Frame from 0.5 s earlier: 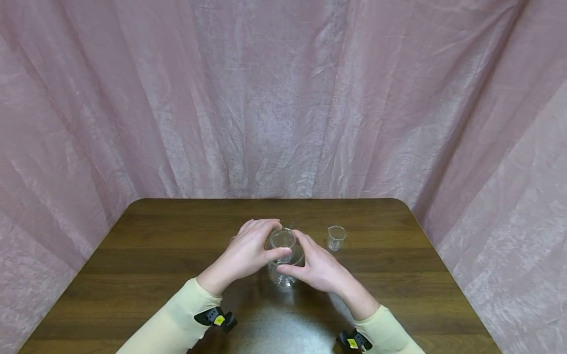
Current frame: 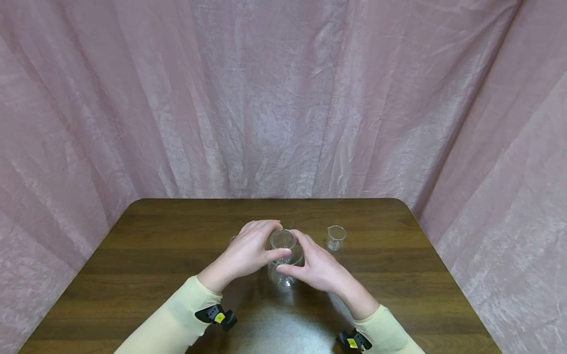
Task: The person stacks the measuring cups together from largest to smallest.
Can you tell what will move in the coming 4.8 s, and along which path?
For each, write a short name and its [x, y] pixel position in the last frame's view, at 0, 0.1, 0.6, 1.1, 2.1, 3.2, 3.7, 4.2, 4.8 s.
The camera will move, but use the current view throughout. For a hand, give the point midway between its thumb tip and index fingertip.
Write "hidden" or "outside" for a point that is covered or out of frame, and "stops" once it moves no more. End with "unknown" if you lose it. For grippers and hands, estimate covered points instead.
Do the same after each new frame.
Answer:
medium clear glass measuring beaker: [283, 249] [283, 249] [283, 250] [284, 250] [285, 254] [285, 259] stops
left hand: [284, 241] [284, 240] [284, 241] [285, 242] [287, 246] [286, 253] stops

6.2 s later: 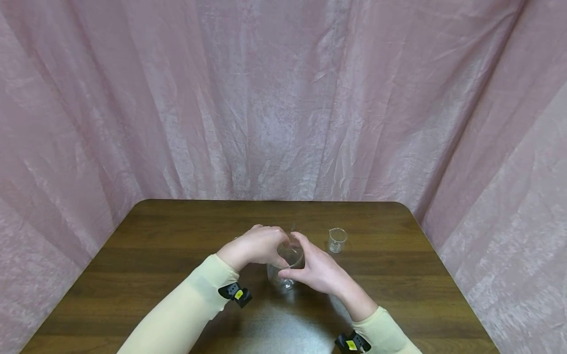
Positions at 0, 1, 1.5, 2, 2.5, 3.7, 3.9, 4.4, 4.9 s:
left hand: [287, 259] [287, 258] [284, 253] [280, 245] [277, 244] [280, 248] stops
right hand: [283, 251] [284, 251] [283, 251] [282, 252] [283, 253] [283, 251] [283, 252] [288, 255] [299, 248]

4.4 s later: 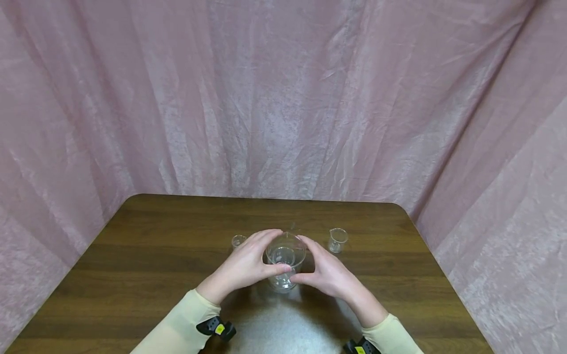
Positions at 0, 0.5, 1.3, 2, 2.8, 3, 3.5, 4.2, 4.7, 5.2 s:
right hand: [291, 255] [302, 248] [319, 234] [325, 227] [330, 229] [331, 230] [331, 232] [332, 234] stops

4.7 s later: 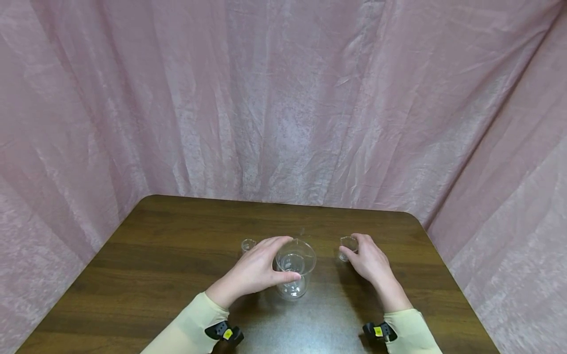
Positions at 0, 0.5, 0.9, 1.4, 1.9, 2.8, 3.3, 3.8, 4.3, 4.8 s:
small clear glass measuring beaker: [347, 249] [347, 249] [347, 249] [347, 249] [344, 246] [338, 242] [336, 241] [332, 240] [326, 238] [318, 239]
right hand: [344, 241] [343, 243] [342, 245] [342, 243] [340, 240] [334, 235] [332, 234] [328, 233] [322, 233] [313, 235]

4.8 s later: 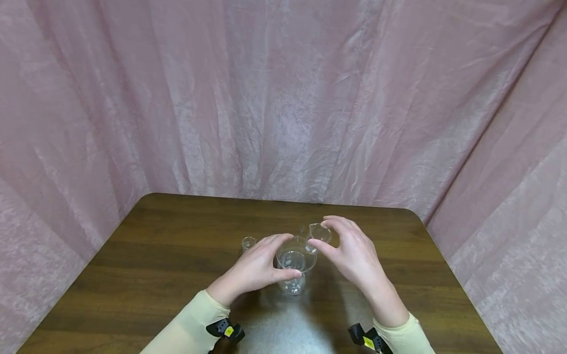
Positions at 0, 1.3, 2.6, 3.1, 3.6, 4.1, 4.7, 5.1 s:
small clear glass measuring beaker: [318, 237] [300, 247] [298, 254] [296, 258] [295, 259] [294, 261] stops
right hand: [313, 232] [293, 242] [291, 249] [289, 251] [289, 255] [289, 258] [291, 262] [291, 263]

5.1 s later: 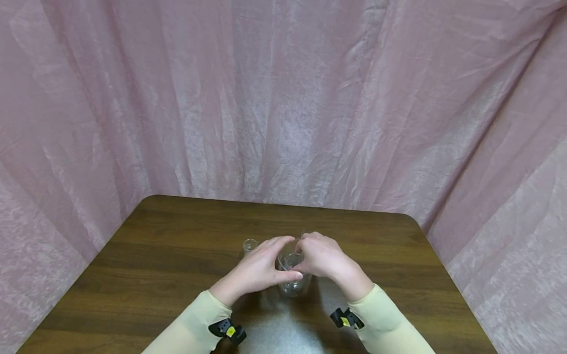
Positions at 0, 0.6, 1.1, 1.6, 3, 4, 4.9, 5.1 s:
right hand: [292, 265] [292, 266] [291, 266] [291, 266] [290, 259] [292, 251] [297, 247] [297, 247]

